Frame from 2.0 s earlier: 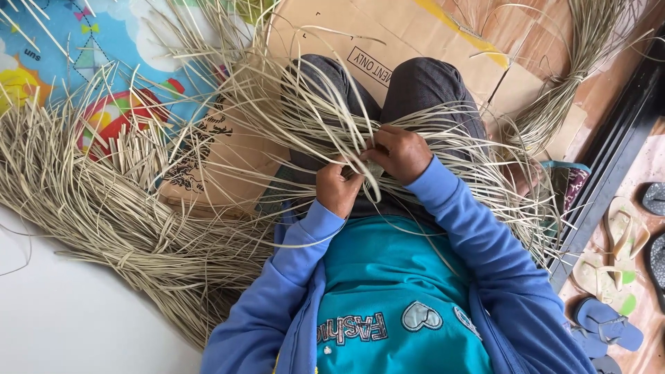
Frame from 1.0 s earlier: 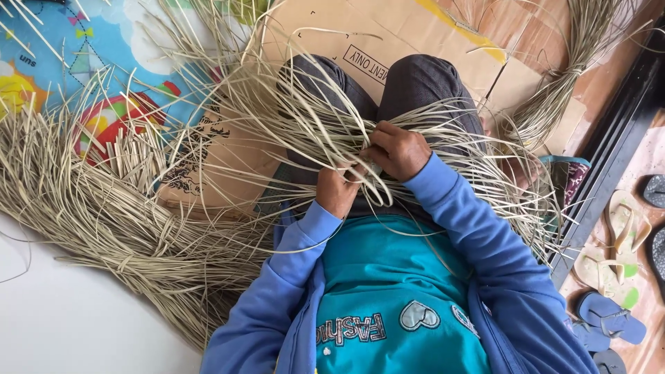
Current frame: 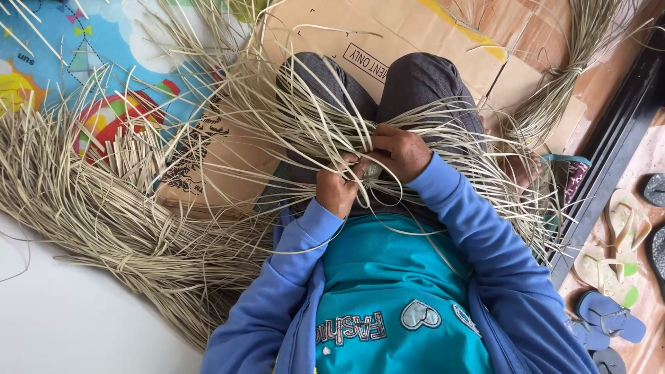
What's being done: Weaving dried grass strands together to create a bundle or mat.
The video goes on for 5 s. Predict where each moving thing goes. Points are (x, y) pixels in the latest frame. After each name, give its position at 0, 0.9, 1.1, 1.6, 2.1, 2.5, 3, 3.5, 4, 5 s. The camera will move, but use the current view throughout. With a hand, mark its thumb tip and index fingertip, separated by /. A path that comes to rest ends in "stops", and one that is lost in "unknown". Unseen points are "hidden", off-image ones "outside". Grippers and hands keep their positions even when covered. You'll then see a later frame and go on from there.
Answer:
left hand: (362, 169)/(361, 166) (365, 163)/(365, 160) (368, 165)/(364, 165) (367, 165)/(366, 167) (368, 166)/(366, 164) (367, 160)/(367, 168) (363, 149)/(363, 154) (362, 149)/(360, 150) (364, 151)/(361, 148) (369, 149)/(357, 156)
right hand: (363, 158)/(370, 156) (364, 146)/(375, 148) (364, 142)/(378, 146) (369, 157)/(375, 155) (375, 156)/(374, 159) (361, 141)/(366, 143) (373, 159)/(377, 156) (357, 184)/(362, 174) (352, 212)/(357, 182) unknown

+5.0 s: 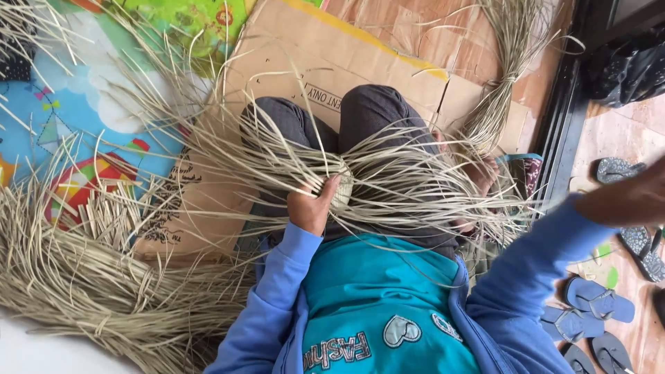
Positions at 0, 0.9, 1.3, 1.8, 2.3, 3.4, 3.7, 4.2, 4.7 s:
left hand: (338, 174)/(329, 182) (291, 185)/(297, 195) (340, 197)/(337, 193) (344, 185)/(341, 189) (340, 190)/(332, 185) (321, 175)/(326, 197) (313, 201)/(299, 219) (322, 193)/(316, 199) (327, 195)/(320, 200)

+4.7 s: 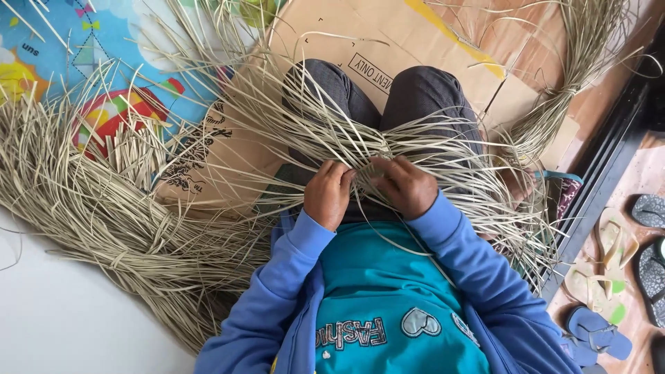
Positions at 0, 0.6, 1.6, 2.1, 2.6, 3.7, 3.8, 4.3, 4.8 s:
partly woven dried grass piece: (371, 164) (374, 170) (372, 173) (375, 172) (377, 172) (358, 163) (358, 161) (365, 163) (363, 166)
left hand: (354, 172)/(346, 176) (363, 175)/(351, 180) (358, 179)/(357, 183) (354, 175)/(354, 178) (359, 177)/(356, 178) (351, 169)/(356, 170) (352, 168)/(355, 169) (360, 168)/(357, 168) (355, 172)/(354, 173)
right hand: (371, 182)/(370, 161) (379, 167)/(387, 162) (372, 172)/(378, 156) (408, 205)/(403, 199) (627, 188)/(626, 155) (360, 174)/(358, 170) (364, 176)/(360, 174) (359, 153)/(363, 157) (361, 186)/(362, 179)

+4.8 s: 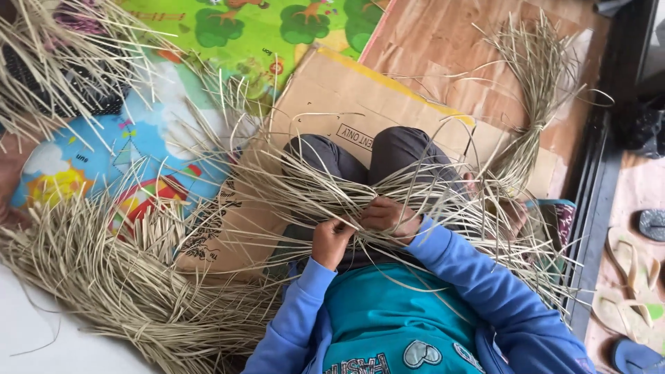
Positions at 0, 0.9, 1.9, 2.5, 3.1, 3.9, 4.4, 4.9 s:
partly woven dried grass piece: (361, 217) (362, 221) (366, 220) (364, 219) (366, 219) (370, 218) (370, 221) (366, 229)
right hand: (358, 235)/(360, 228) (359, 233)/(364, 231) (370, 217)/(361, 215) (361, 209)/(364, 209) (373, 216)/(370, 218) (369, 209)/(375, 208) (376, 228)/(376, 228) (366, 217)/(374, 216)

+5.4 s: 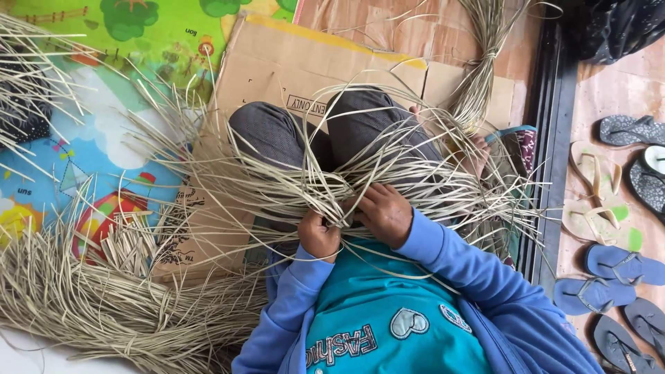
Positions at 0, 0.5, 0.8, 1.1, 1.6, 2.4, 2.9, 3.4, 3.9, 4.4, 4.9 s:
partly woven dried grass piece: (344, 203) (342, 204) (338, 204) (341, 206) (344, 212) (348, 212) (340, 201) (338, 185) (332, 183) (331, 178) (328, 186)
left hand: (340, 204)/(338, 208) (345, 211)/(332, 210) (338, 204)/(328, 212) (343, 208)/(334, 221) (339, 216)/(331, 219) (353, 222)/(342, 226) (344, 207)/(335, 215) (346, 183)/(332, 189) (326, 175)/(316, 178) (276, 150)/(282, 146) (300, 156)/(298, 159)
right hand: (346, 216)/(347, 200) (350, 247)/(330, 229) (332, 251)/(328, 232) (333, 254)/(341, 244) (630, 165)/(641, 161) (423, 335)/(406, 315) (329, 251)/(323, 231) (342, 237)/(329, 227) (346, 206)/(345, 202) (353, 199)/(349, 197) (354, 207)/(348, 205)

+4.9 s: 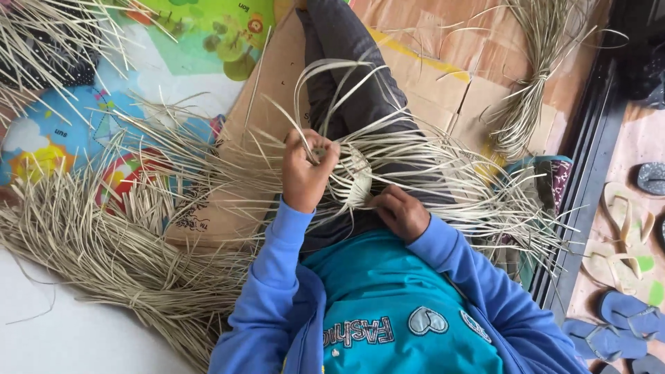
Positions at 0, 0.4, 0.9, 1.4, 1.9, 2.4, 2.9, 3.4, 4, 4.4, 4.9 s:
left hand: (337, 147)/(334, 150) (165, 127)/(176, 134) (315, 186)/(316, 188) (307, 117)/(314, 118) (310, 175)/(315, 168) (353, 178)/(349, 202) (358, 176)/(355, 180) (353, 179)/(348, 176) (331, 175)/(340, 178) (334, 193)/(320, 201) (343, 191)/(339, 197)
right hand: (376, 208)/(371, 205) (375, 206)/(371, 203) (367, 193)/(368, 188) (363, 218)/(362, 211) (362, 209)/(361, 199) (366, 188)/(365, 189) (361, 169)/(352, 169) (343, 346)/(341, 351) (357, 213)/(356, 176) (358, 208)/(353, 178) (359, 205)/(351, 183)

